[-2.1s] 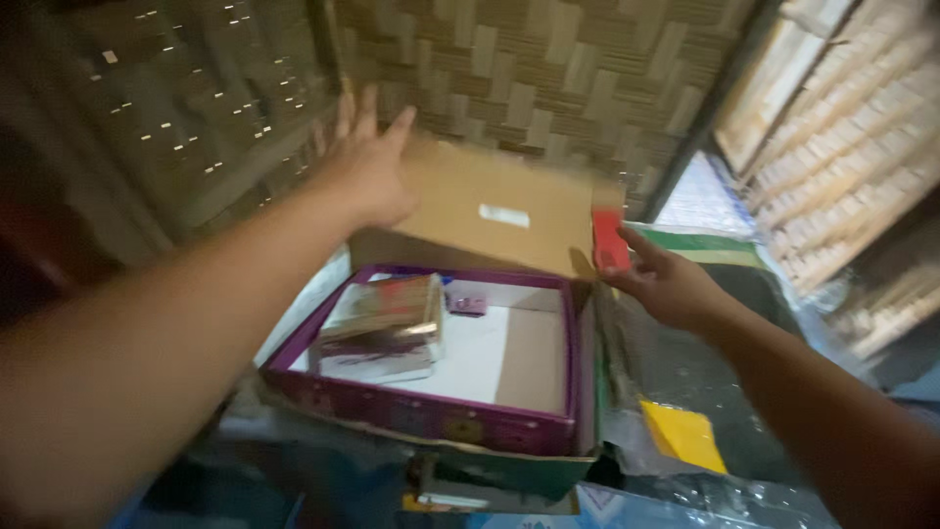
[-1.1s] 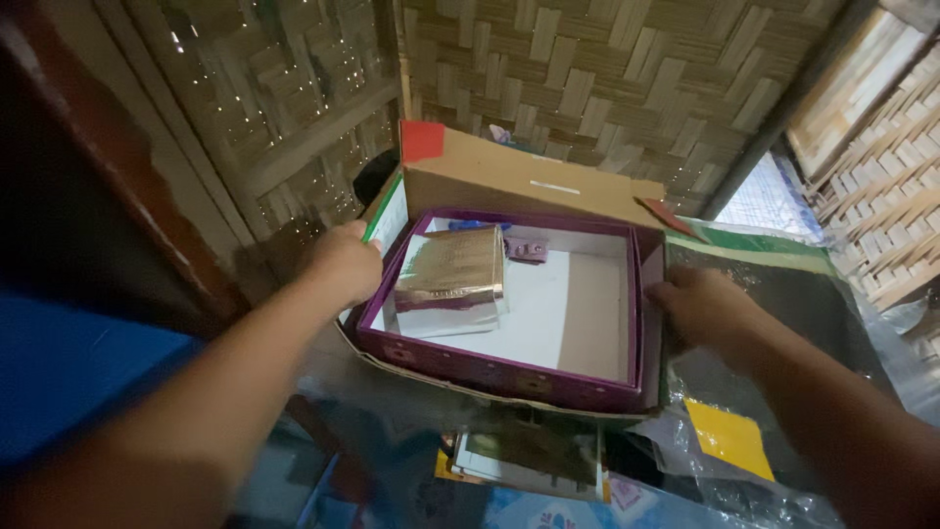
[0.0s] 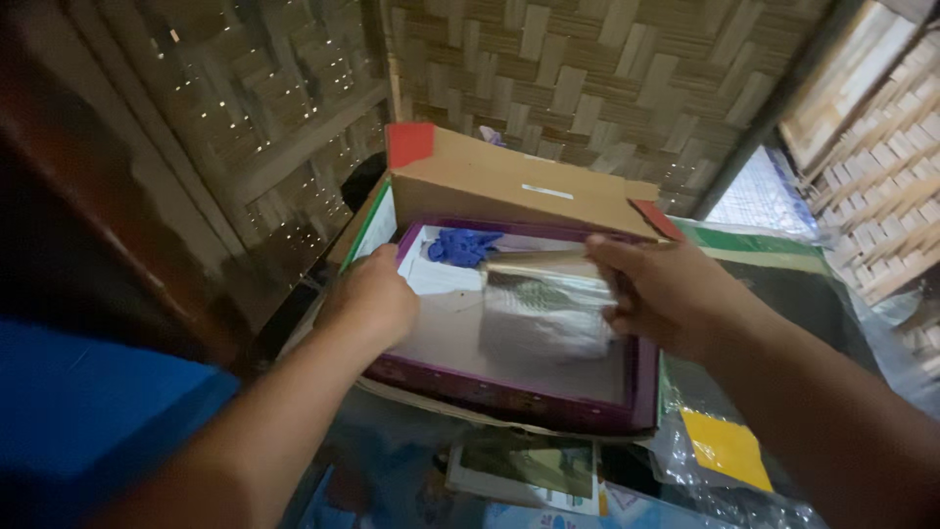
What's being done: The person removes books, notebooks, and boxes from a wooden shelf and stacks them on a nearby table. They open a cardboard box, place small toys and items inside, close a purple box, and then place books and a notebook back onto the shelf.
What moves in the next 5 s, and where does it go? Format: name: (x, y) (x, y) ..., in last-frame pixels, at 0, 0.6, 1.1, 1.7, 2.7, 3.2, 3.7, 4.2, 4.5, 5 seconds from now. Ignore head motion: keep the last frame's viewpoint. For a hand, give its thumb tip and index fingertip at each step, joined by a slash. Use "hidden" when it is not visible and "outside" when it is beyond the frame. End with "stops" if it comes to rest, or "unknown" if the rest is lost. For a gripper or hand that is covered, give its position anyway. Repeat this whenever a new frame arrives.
green and red cardboard shoebox: (507, 287) (507, 287) (507, 287) (507, 287) (507, 287) (507, 287) (471, 290) (472, 290) (475, 287) (484, 300)
purple box base with white printed bottom: (507, 312) (502, 309) (639, 222) (808, 317) (718, 322) stops
purple box lid with colorful pictures: (496, 394) (485, 388) (617, 302) (701, 340) (620, 325) stops
shiny gold foil roll: (546, 291) (747, 282) stops
green wristwatch: hidden hidden (511, 298) (525, 273) (414, 343) (401, 342) stops
soccer-ball novelty sunglasses: hidden hidden (549, 336) (557, 317) (553, 345) (541, 342) (514, 339) (492, 364) (501, 383) (495, 199)
left hand: (394, 280)/(392, 251) (390, 303)/(380, 282) (410, 159)/(428, 174) (485, 295)/(477, 278) (427, 326)/(410, 324) (372, 364)/(298, 316) (409, 359)/(392, 383) (412, 361)/(419, 379) (414, 372)/(426, 393) (426, 364)/(426, 386)
right hand: (591, 243)/(592, 270) (610, 322)/(633, 327) (803, 246)/(796, 243) (856, 385)/(852, 390) (532, 309)/(543, 292) (526, 296)/(529, 292) (460, 297)/(457, 287) (423, 346)/(403, 321) (423, 378)/(407, 372) (447, 281)/(446, 261)

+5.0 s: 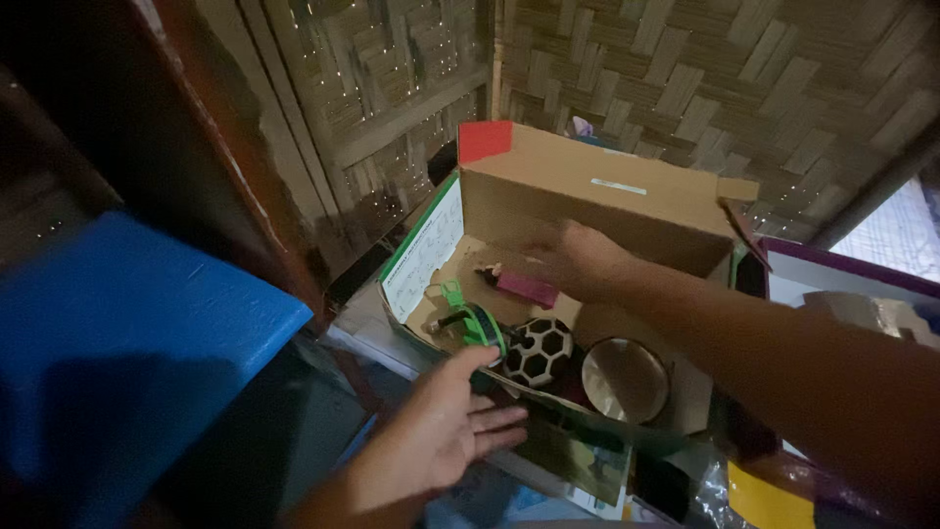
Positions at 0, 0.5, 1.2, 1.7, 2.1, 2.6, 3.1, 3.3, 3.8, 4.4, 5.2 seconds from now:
green and red cardboard shoebox: (566, 301) (556, 299) (470, 329) (496, 284) (498, 237) (515, 276) (558, 161) (581, 135) (568, 159) (606, 171) (606, 171)
shiny gold foil roll: (859, 316) (859, 316) (859, 316) (859, 316) (859, 316) (859, 316) (859, 316) (859, 316) (859, 316) (859, 316) outside
left hand: (493, 354)/(484, 373) (505, 379)/(522, 371) (399, 445)/(406, 433) (422, 413)/(428, 395) (431, 312)/(447, 328) (446, 335)/(468, 329) (493, 202)/(497, 200) (516, 172)/(525, 180) (514, 184)/(524, 187) (679, 245)/(641, 281) (818, 423)/(859, 282)
right hand: (522, 273)/(523, 253) (681, 191)/(712, 163) (645, 204)/(650, 234) (705, 147)/(695, 139) (695, 158)/(672, 155) (663, 244)/(672, 185) (842, 18)/(821, 25) (780, 112)/(790, 98) (778, 128)/(741, 139) (880, 445)/(923, 335) outside

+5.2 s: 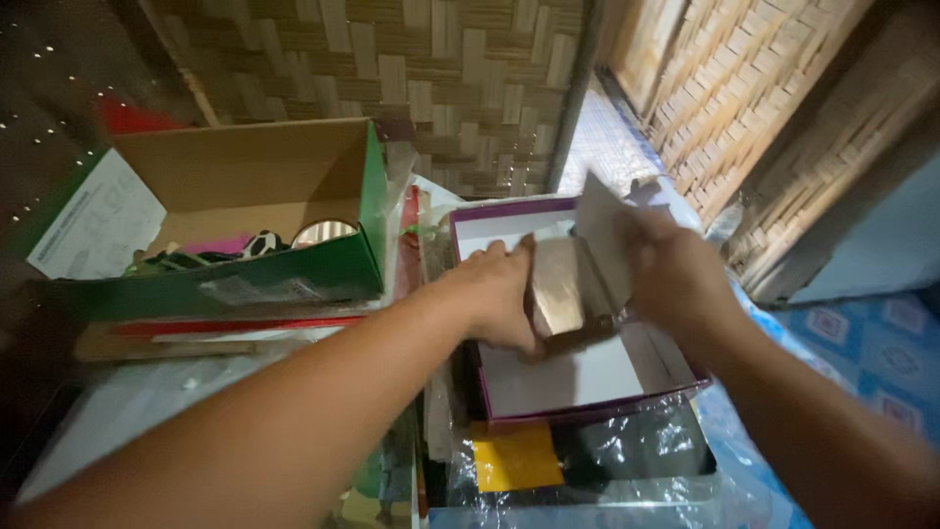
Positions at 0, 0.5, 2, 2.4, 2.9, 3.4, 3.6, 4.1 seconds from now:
shiny gold foil roll: (576, 287) (528, 329) (417, 376) (385, 410) (275, 419) (259, 388) (280, 394) (297, 399)
bunch of blue item and white paper: (560, 249) (560, 249) (513, 256) (520, 190) (207, 235) (194, 227) stops
left hand: (533, 364)/(524, 228) (541, 295)/(505, 248) (387, 338)/(390, 309) (347, 372)/(353, 340) (191, 404)/(204, 363) (180, 370)/(202, 348) (204, 369)/(229, 348) (222, 373)/(245, 349)
right hand: (633, 244)/(615, 225) (570, 255)/(547, 263) (543, 260)/(540, 225) (534, 184)/(551, 124) (299, 228)/(233, 194) (500, 137)/(511, 128) (597, 303)/(608, 293) (620, 348)/(609, 337)

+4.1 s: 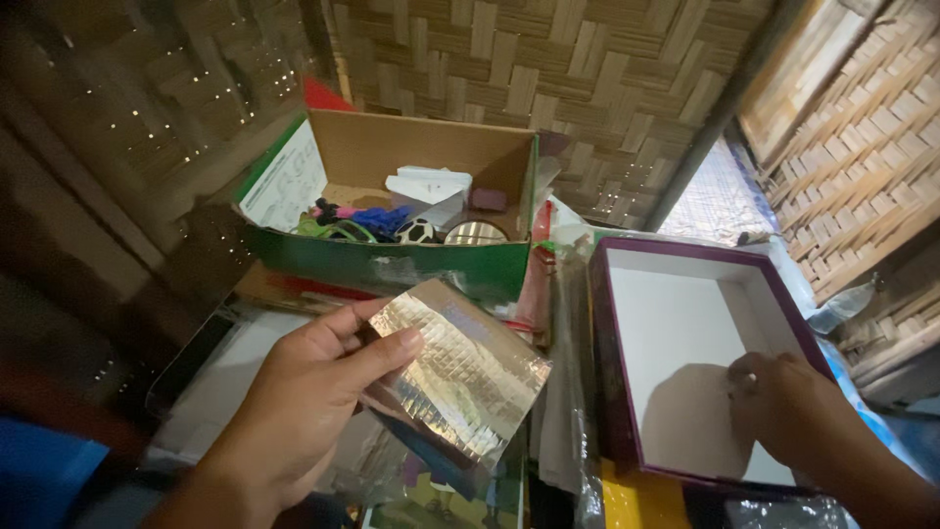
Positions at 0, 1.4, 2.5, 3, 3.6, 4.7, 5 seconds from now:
purple box base with white printed bottom: (712, 360) (712, 360) (712, 360) (712, 360) (712, 360) (706, 359) (696, 351)
purple box lid with colorful pictures: (607, 360) (607, 360) (607, 360) (607, 360) (607, 360) (611, 337) (604, 332)
shiny gold foil roll: (458, 375) (499, 364) (467, 374) (435, 300) (332, 169) (363, 190) (363, 190)
left hand: (406, 335)/(415, 318) (447, 313)/(454, 300) (411, 324)/(419, 312) (369, 267)/(378, 259) (303, 165)/(286, 135) (631, 375)/(615, 357) (626, 377)/(603, 345)
right hand: (740, 403)/(727, 388) (721, 414)/(735, 419) (716, 397)/(726, 389) (561, 172)/(565, 162) (684, 393)/(691, 376) (731, 436)/(747, 445) (688, 401)/(706, 410)

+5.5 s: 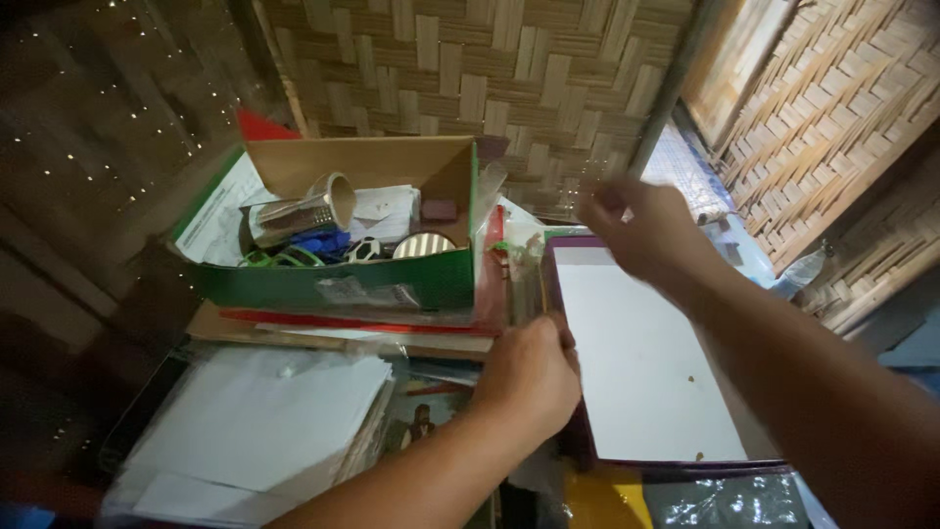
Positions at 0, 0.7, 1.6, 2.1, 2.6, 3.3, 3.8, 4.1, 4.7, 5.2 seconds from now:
purple box base with white printed bottom: (654, 353) (664, 331) (663, 333) (665, 336) (664, 335) (670, 337) (669, 331) (670, 333) (664, 331) (683, 296)
purple box lid with colorful pictures: (562, 345) (561, 334) (561, 338) (561, 338) (559, 334) (565, 333) (559, 330) (558, 329) (558, 329) (596, 306)
left hand: (567, 348)/(565, 347) (559, 348)/(546, 350) (561, 348)/(556, 353) (559, 340)/(556, 346) (568, 346)/(558, 356) (570, 341)/(555, 336) (551, 332)/(551, 332) (555, 339)/(539, 346) (560, 334)/(543, 334) (581, 294)/(593, 309)
right hand: (582, 208)/(595, 205) (583, 369)/(579, 380) (576, 371)/(577, 381) (580, 349)/(572, 361) (573, 362)/(571, 372) (573, 364)/(575, 368) (557, 356)/(582, 375) (556, 356)/(583, 357) (565, 351)/(577, 360) (614, 298)/(624, 306)

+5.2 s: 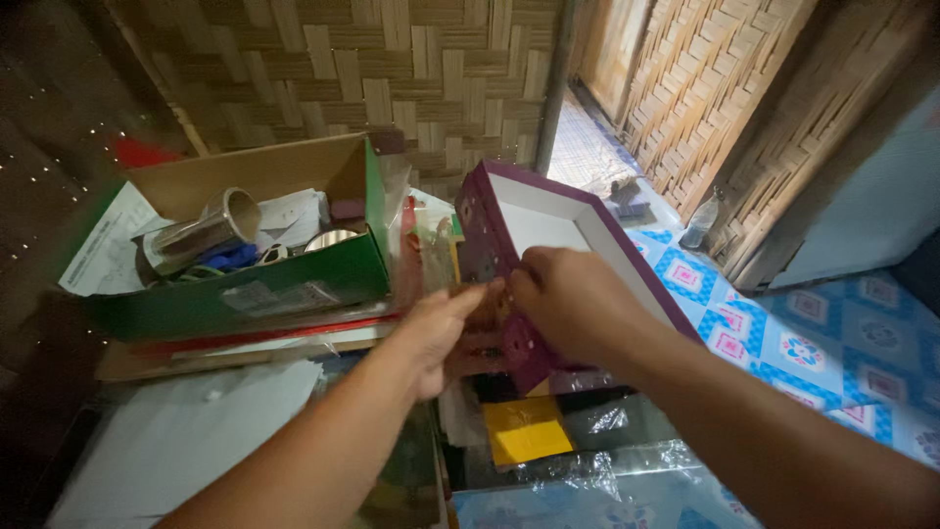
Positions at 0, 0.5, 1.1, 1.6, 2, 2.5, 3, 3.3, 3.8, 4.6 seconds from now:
purple box base with white printed bottom: (573, 264) (531, 258) (543, 272) (548, 252) (548, 321) (571, 359) (572, 241) (546, 291) (524, 314) (543, 159)
purple box lid with colorful pictures: (496, 287) (483, 287) (478, 302) (468, 267) (485, 366) (483, 403) (564, 413) (557, 417) (533, 436) (645, 144)
left hand: (487, 278)/(504, 292) (495, 258)/(488, 254) (487, 269)/(480, 265) (484, 236)/(447, 210) (430, 179)/(432, 184) (412, 243)/(421, 261) (441, 298)/(446, 287) (423, 276)/(437, 286) (427, 262)/(460, 270) (369, 192)/(420, 206)
right hand: (513, 277)/(527, 283) (517, 270)/(533, 287) (516, 258)/(523, 280) (519, 176)/(503, 206) (483, 238)/(476, 238) (498, 239)/(488, 236) (661, 146)/(629, 169) (618, 210)/(597, 243) (580, 252)/(586, 264) (610, 218)/(629, 147)

